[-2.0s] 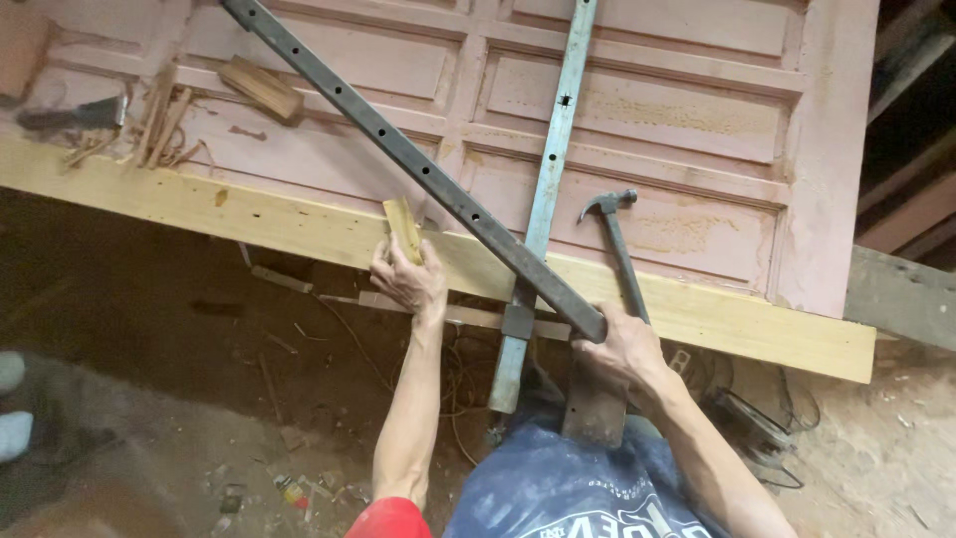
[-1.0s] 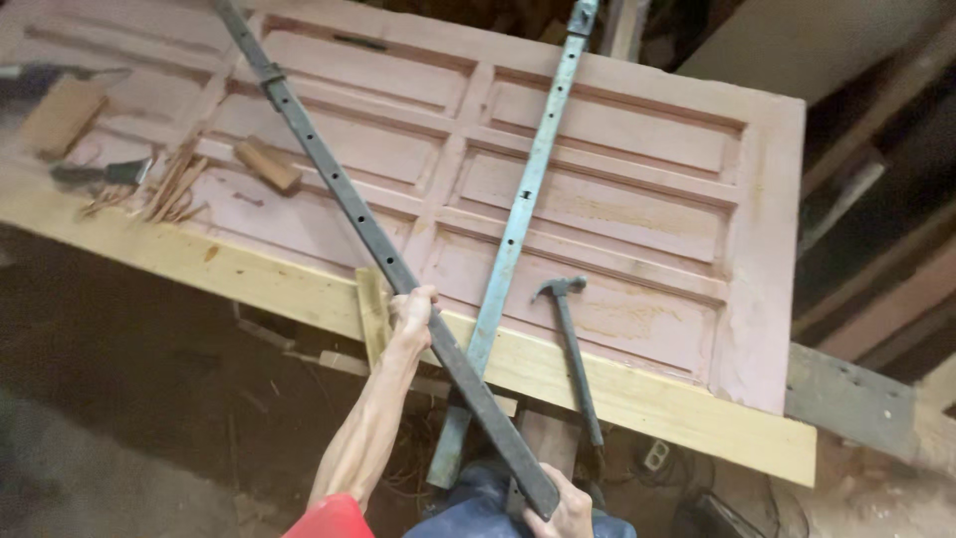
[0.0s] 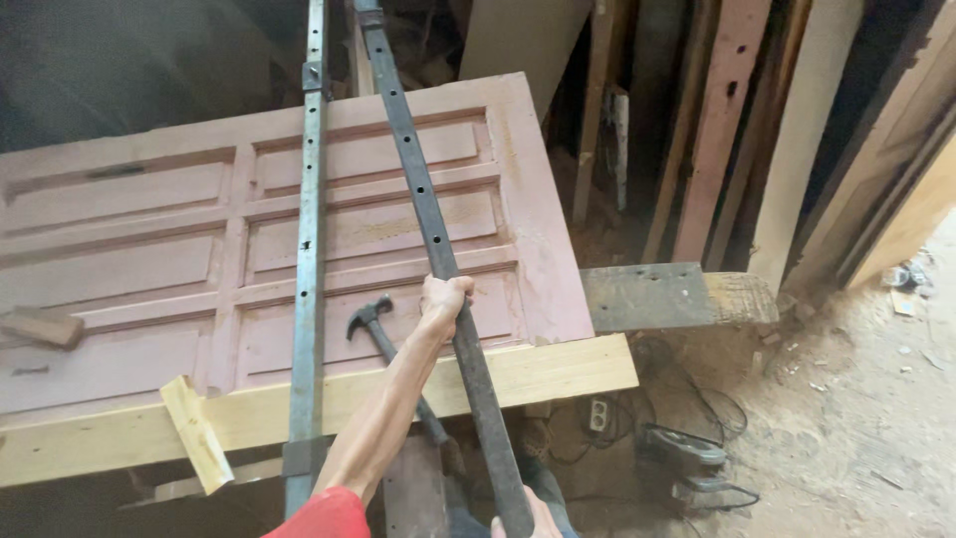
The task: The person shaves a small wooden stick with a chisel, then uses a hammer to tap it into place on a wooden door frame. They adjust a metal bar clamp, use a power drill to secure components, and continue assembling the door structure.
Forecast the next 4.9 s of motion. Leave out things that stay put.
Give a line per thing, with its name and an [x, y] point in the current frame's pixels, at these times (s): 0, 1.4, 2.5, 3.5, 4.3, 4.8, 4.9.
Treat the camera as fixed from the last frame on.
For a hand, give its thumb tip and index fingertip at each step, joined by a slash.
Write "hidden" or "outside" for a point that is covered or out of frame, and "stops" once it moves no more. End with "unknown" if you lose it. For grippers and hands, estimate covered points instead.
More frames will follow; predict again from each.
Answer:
dark metal bar clamp: [436, 247] [507, 293] [520, 305] [488, 386] [509, 398] stops
short pale wooden strip: [196, 433] [196, 433] [205, 408] [609, 464] [581, 423] [538, 406] [530, 406]
left hand: [470, 286]/[464, 286] [480, 296]/[463, 289] [227, 441]/[186, 448] [472, 474]/[471, 452] [499, 427]/[512, 431] [489, 411]/[501, 412] [486, 409]/[495, 408]
right hand: [502, 518]/[518, 481] [531, 466]/[552, 431] [522, 467]/[544, 453] [647, 472]/[653, 462] [599, 411]/[600, 414] [564, 400]/[563, 400] [568, 405]/[566, 403]

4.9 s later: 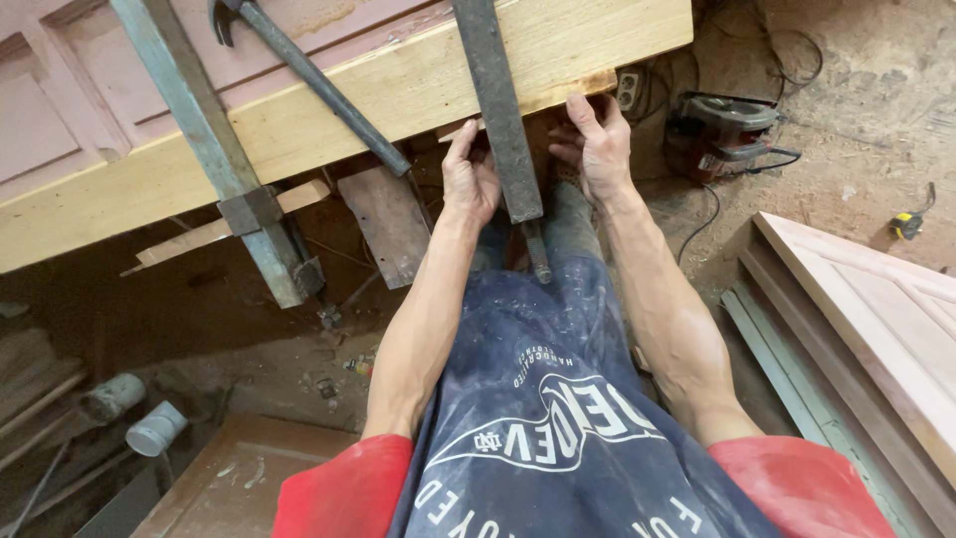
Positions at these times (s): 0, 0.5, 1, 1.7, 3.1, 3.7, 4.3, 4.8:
dark metal bar clamp: [497, 105] [493, 97] [461, 20] [452, 15] [446, 3] [451, 12] [430, 47] [455, 14]
short pale wooden strip: [530, 106] [523, 108] [524, 114] [522, 117] [515, 103] [505, 108] stops
left hand: [469, 121]/[483, 117] [456, 123]/[479, 117] [475, 119]/[498, 115] [473, 124]/[494, 119] [495, 121]/[500, 130] [534, 257]/[544, 221] [564, 253]/[547, 269] [548, 267]/[555, 252]
right hand: [578, 99]/[578, 94] [537, 234]/[532, 217] [463, 291]/[456, 294] [604, 273]/[617, 227] [469, 288]/[472, 300] [548, 273]/[540, 251] [567, 236]/[585, 222] [605, 186]/[605, 196]

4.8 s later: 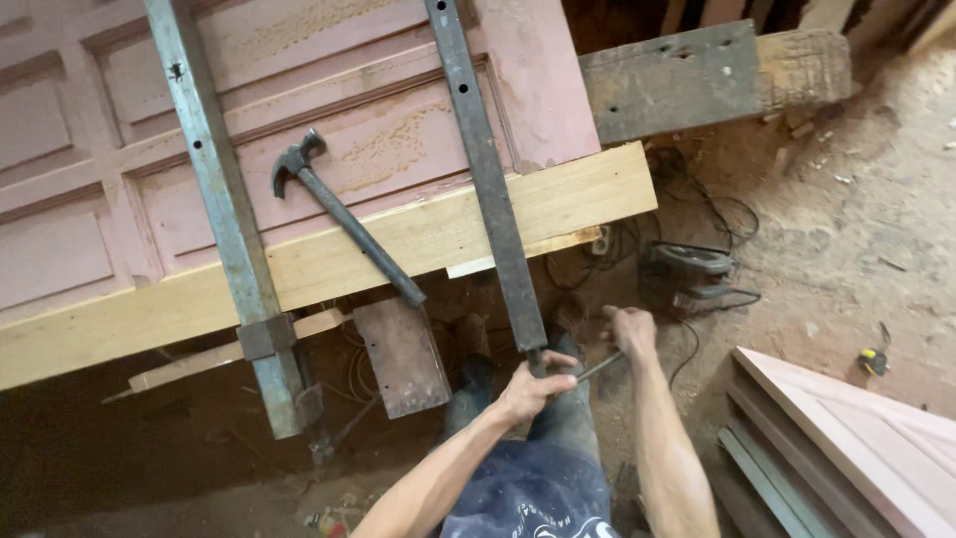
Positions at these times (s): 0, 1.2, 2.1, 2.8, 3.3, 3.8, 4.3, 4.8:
dark metal bar clamp: [490, 172] [476, 130] [476, 162] [473, 202] [460, 104] [483, 150] [456, 171] [504, 149]
left hand: [573, 380]/[577, 366] [552, 327]/[573, 341] [532, 388]/[537, 393] [544, 388]/[525, 403] [524, 405]/[504, 411] [542, 408]/[516, 411] [537, 405]/[508, 401] [514, 401]/[492, 378]
right hand: [610, 306]/[610, 315] [499, 402]/[509, 398] [469, 437]/[461, 425] [616, 394]/[613, 374] [629, 328]/[622, 307] [644, 337]/[649, 324] [613, 318]/[621, 315] [609, 330]/[609, 325]

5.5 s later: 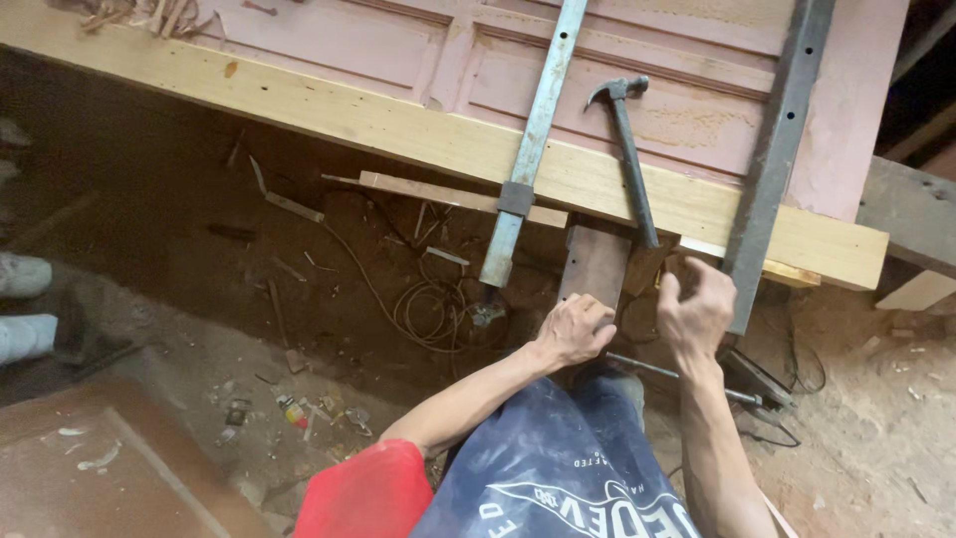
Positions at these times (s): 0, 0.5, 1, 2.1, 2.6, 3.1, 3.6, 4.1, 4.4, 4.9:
claw hammer: [630, 157] [644, 170] [907, 364] [902, 301] [885, 294] [873, 319] [876, 348] [690, 428] [498, 503] [334, 451]
left hand: [610, 329]/[608, 316] [600, 336]/[600, 328] [757, 309]/[762, 291] [790, 289]/[786, 248] [803, 281]/[795, 239] [803, 308]/[798, 262] [812, 318]/[799, 305] [555, 455]/[546, 442] [469, 491]/[462, 474] [393, 480]/[379, 474]
right hand: [672, 276]/[693, 260] [651, 229]/[651, 224] [848, 376]/[833, 370] [874, 321]/[867, 319] [869, 314]/[858, 309] [839, 314]/[834, 308] [827, 352]/[828, 336] [688, 444]/[693, 414] [526, 505]/[526, 471] [374, 445]/[374, 422]

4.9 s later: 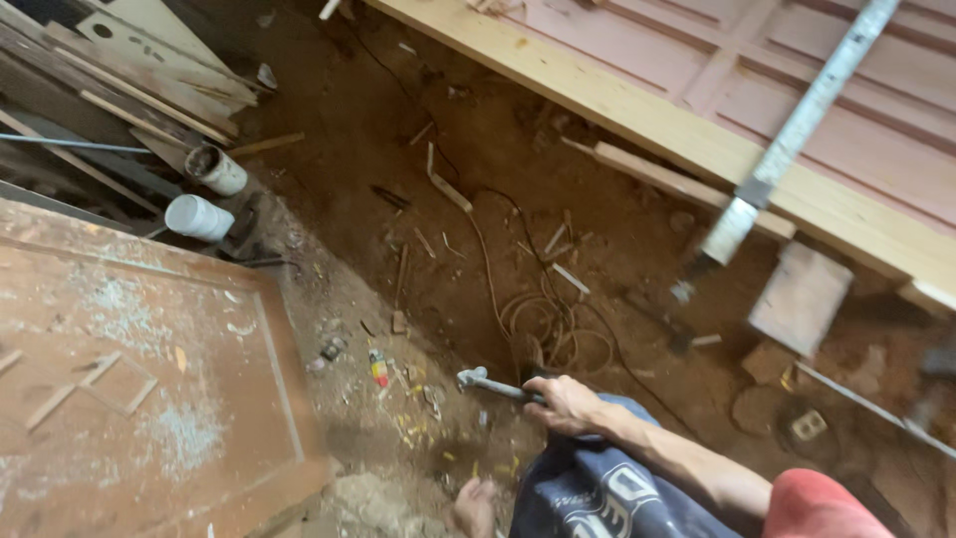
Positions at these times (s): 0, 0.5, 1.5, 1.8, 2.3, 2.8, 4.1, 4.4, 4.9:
claw hammer: [508, 390] [416, 207] outside outside outside stops
left hand: [491, 469]/[475, 457] [416, 346]/[410, 346] [367, 135]/[367, 143] [385, 32]/[387, 37] outside outside outside [354, 5]/[348, 24] [343, 44]/[340, 58]
right hand: [529, 408]/[527, 388] [433, 227]/[439, 217] [491, 26]/[498, 16] [527, 11]/[536, 0] [472, 5]/[479, 3] [483, 15]/outside outside outside outside

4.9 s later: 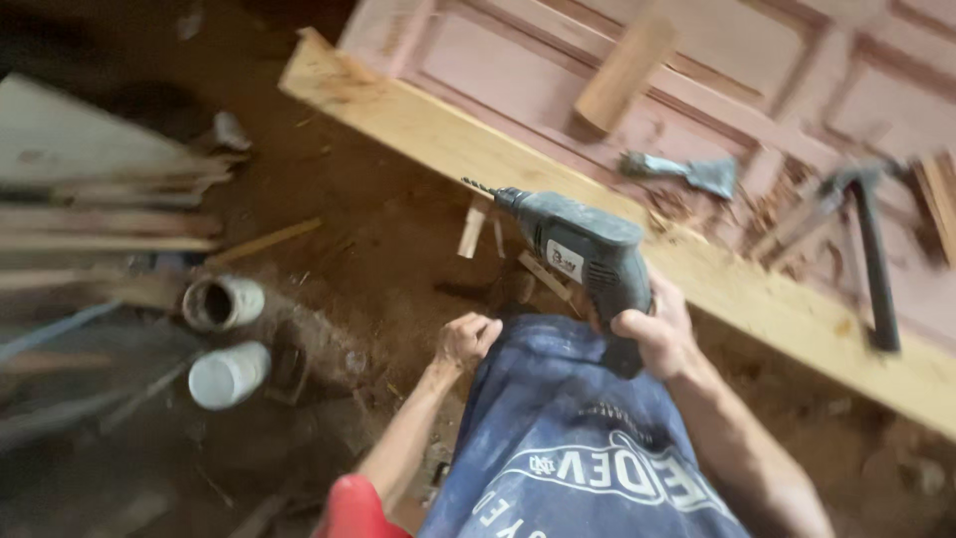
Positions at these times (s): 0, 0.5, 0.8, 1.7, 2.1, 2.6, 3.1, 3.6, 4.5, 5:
corded power drill: [590, 254] outside outside outside outside [937, 307] [937, 307] [900, 288] outside outside
left hand: [495, 321]/[486, 330] [712, 293]/[714, 280] outside [692, 304]/[708, 267] [691, 300]/[708, 265] [677, 279]/[692, 260] [683, 280]/[703, 263] [680, 279]/[690, 264] [740, 252]/[743, 252] outside
right hand: [619, 323]/[599, 267] [918, 435]/[949, 359] [943, 436]/[947, 370] outside/[947, 311] [908, 329]/[919, 328] [712, 323]/[695, 286] [668, 330]/[648, 320] [873, 321]/[864, 325] [934, 457]/[938, 398] [901, 401]/[912, 359]

